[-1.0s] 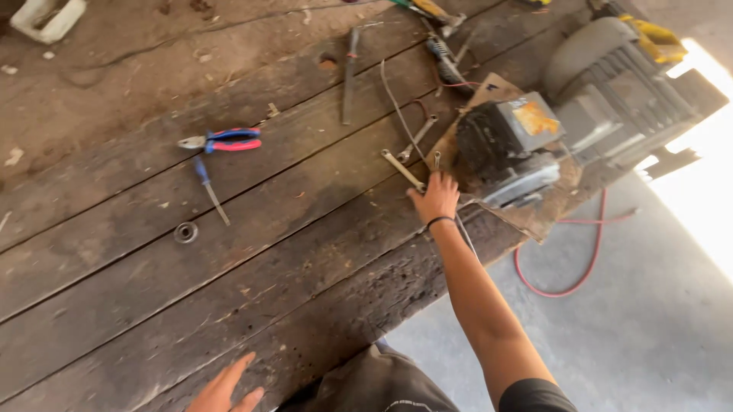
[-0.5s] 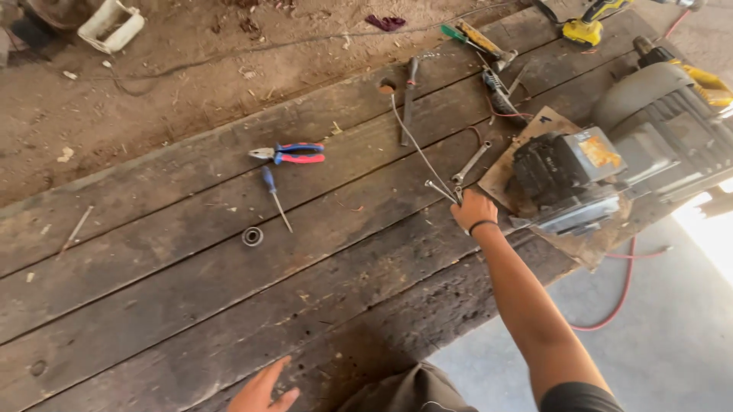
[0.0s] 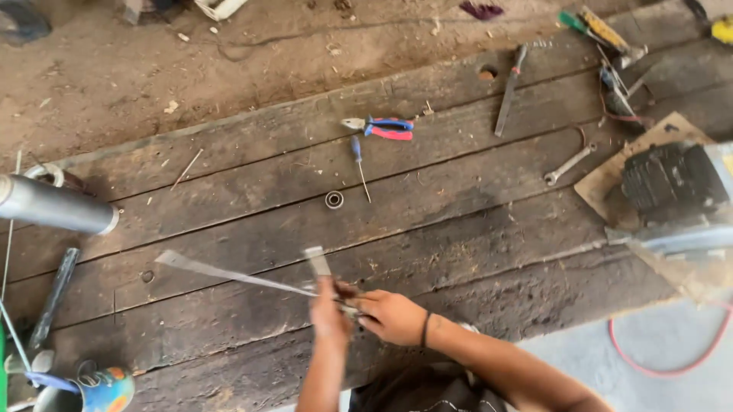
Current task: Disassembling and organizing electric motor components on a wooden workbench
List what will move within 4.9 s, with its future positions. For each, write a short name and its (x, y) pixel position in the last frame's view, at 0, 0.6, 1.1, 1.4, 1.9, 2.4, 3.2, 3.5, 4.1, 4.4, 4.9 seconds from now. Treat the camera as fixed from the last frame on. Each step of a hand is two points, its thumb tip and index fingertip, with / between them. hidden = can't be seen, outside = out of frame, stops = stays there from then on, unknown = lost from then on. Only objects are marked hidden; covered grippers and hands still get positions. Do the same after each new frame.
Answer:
long thin bent metal rod: (275, 285) (162, 250) hidden hidden hidden (143, 293) stops
small silver wrench: (320, 267) (150, 260) hidden hidden hidden (128, 274) stops
larger silver combination wrench: (569, 164) (569, 164) (569, 164) (569, 164) (418, 259) (149, 316) (96, 340) stops
flat metal file: (510, 90) (510, 90) (510, 90) (510, 90) (510, 90) (510, 90) (450, 148) (487, 166) (448, 172) (413, 209) (216, 289)
red and blue pliers: (378, 127) (378, 127) (378, 127) (378, 127) (378, 127) (378, 127) (378, 127) (383, 124) (282, 222) (176, 286) (141, 303)
blue-handled screwdriver: (361, 168) (361, 168) (361, 168) (361, 168) (361, 168) (361, 168) (362, 157) (363, 153) (227, 242) (151, 291) (64, 327)
small ball bearing: (334, 199) (334, 199) (334, 199) (334, 199) (334, 199) (334, 199) (334, 199) (334, 199) (223, 284) (165, 328) (124, 348)
left hand: (326, 280)/(333, 280) (171, 261)/(158, 269) (285, 275)/(286, 274) (396, 290)/(396, 290) (416, 244)/(425, 246) (183, 305)/(142, 304) (406, 148)/(393, 124) (412, 115)/(390, 115) (299, 224)/(297, 232) (198, 290)/(195, 282) (228, 293)/(237, 292)
right hand: (365, 318)/(355, 306) (432, 345)/(428, 333) (514, 252)/(520, 265) (551, 166)/(571, 183) (452, 278)/(452, 284) (503, 124)/(521, 126) (476, 182)/(475, 193) (510, 203)/(515, 215) (479, 210)/(473, 215) (442, 245)/(439, 253) (240, 336)/(241, 316)

